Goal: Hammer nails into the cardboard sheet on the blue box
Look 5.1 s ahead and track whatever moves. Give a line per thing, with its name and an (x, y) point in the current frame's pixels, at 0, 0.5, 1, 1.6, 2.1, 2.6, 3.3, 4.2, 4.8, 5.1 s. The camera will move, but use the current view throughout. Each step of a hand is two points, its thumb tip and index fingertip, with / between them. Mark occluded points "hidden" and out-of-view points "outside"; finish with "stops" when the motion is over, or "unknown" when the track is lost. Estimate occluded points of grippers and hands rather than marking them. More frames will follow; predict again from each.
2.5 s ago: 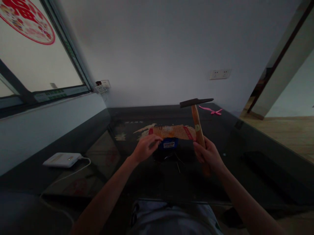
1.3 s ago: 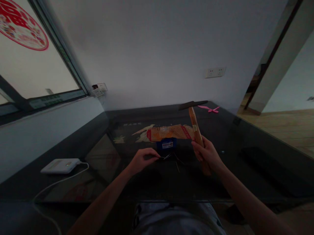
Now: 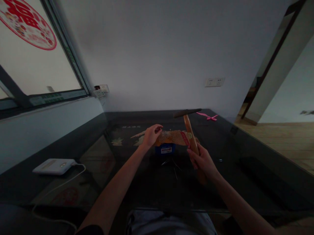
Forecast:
wooden-handled hammer: (192, 139) (183, 129) (182, 133) (183, 129) (182, 134) (182, 133) (187, 133) (195, 139) (196, 138) (198, 138)
small steel nail: (176, 174) (176, 174) (176, 174) (176, 174) (176, 174) (176, 174) (176, 174) (176, 174) (177, 173) (176, 153)
left hand: (161, 131)/(163, 128) (161, 132)/(162, 131) (162, 133)/(162, 132) (162, 133)/(162, 132) (162, 133)/(161, 132) (162, 133)/(162, 132) (162, 133)/(162, 131) (175, 170)/(179, 171) (176, 175)/(177, 174) (174, 154)/(177, 153)
right hand: (187, 149)/(189, 149) (185, 141)/(187, 140) (187, 143)/(189, 141) (187, 142)/(189, 141) (187, 144)/(185, 142) (188, 144)/(184, 141) (188, 148)/(188, 145) (191, 151)/(192, 150) (192, 150)/(193, 149) (193, 149)/(195, 149)

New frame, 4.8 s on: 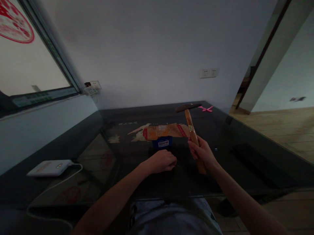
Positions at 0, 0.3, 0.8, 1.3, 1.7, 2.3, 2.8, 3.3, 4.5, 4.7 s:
wooden-handled hammer: (192, 130) (193, 130) (191, 133) (190, 133) (189, 134) (184, 122) (180, 121) (179, 124) stops
small steel nail: (174, 164) (172, 145) (157, 124) (158, 126) stops
left hand: (173, 166)/(175, 165) (171, 147)/(174, 145) (158, 122)/(157, 121) (160, 126)/(160, 125) stops
right hand: (188, 141)/(189, 141) (189, 140)/(191, 140) (187, 142)/(188, 142) (186, 143)/(188, 142) (186, 143)/(187, 142) (183, 135)/(184, 134) (184, 134)/(187, 132) (184, 134)/(186, 133) stops

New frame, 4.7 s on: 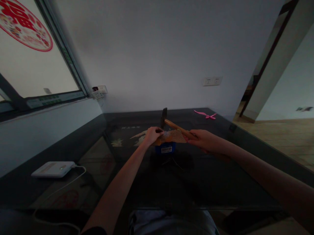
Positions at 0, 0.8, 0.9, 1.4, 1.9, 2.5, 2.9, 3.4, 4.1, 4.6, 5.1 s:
right hand: (189, 142)/(188, 142) (189, 145)/(187, 142) (189, 144)/(187, 142) (186, 143)/(184, 140) (186, 142)/(186, 141) (186, 144)/(183, 140) (186, 144)/(183, 140) (183, 142)/(184, 142) (182, 142)/(179, 139) stops

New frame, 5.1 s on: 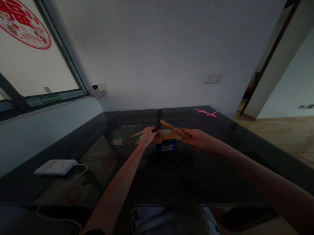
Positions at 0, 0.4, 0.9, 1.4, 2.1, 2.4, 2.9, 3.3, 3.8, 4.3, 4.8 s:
wooden-handled hammer: (180, 133) (180, 133) (193, 132) (200, 132) (195, 134) (197, 135) (202, 134) (200, 134) (199, 135) (199, 136) (192, 129)
small steel nail: (179, 163) (179, 163) (179, 163) (180, 162) (181, 161) (184, 158) (184, 157) (172, 131) (166, 126) (166, 128) (165, 129)
left hand: (160, 130)/(160, 130) (160, 131)/(160, 131) (158, 127)/(159, 122) (182, 165)/(185, 163) (181, 161)/(182, 161) (183, 158)/(184, 156) (183, 156)/(185, 155) (172, 133)/(172, 128) (165, 126)/(167, 124) (165, 128)/(167, 125) (166, 129)/(166, 127)
right hand: (184, 141)/(179, 137) (183, 142)/(179, 137) (191, 146)/(192, 143) (197, 144)/(198, 143) (193, 148)/(194, 146) (195, 145)/(196, 145) (197, 143)/(199, 143) (196, 144)/(198, 144) (195, 144)/(197, 144) (195, 144)/(197, 144) (190, 142)/(192, 140)

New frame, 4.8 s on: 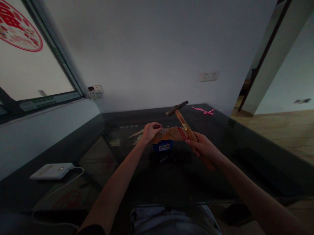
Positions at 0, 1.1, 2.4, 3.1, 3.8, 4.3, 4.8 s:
wooden-handled hammer: (186, 128) (181, 126) (181, 127) (181, 127) (186, 131) (191, 131) (192, 132)
left hand: (162, 129)/(161, 128) (161, 130)/(161, 129) (162, 131)/(161, 130) (162, 131)/(162, 131) (161, 129)/(161, 124) (165, 157)/(165, 156) (163, 158)/(163, 159)
right hand: (185, 141)/(187, 139) (186, 139)/(188, 137) (185, 139)/(187, 138) (186, 139)/(187, 138) (186, 146)/(186, 144) (189, 145)/(191, 143) (190, 144)/(192, 143)

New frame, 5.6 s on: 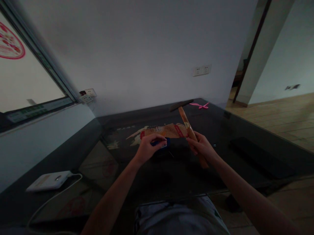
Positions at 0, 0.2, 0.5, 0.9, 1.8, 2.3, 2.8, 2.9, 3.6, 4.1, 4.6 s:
wooden-handled hammer: (188, 127) (188, 127) (187, 127) (186, 129) (181, 122) (181, 121) (180, 120) (179, 121) (180, 122) (180, 124) (178, 127)
small steel nail: (164, 141) (157, 124) (158, 126) (159, 128) stops
left hand: (165, 141)/(166, 140) (158, 123)/(158, 122) (159, 124)/(158, 124) (159, 126)/(159, 126) stops
right hand: (186, 139)/(188, 137) (186, 139)/(188, 138) (185, 140)/(188, 139) (184, 140)/(186, 139) (183, 134)/(185, 133) (185, 132)/(186, 130) (184, 132)/(187, 131) (184, 134)/(186, 132) (184, 134)/(186, 133) (184, 135)/(186, 134) (184, 138)/(184, 135)

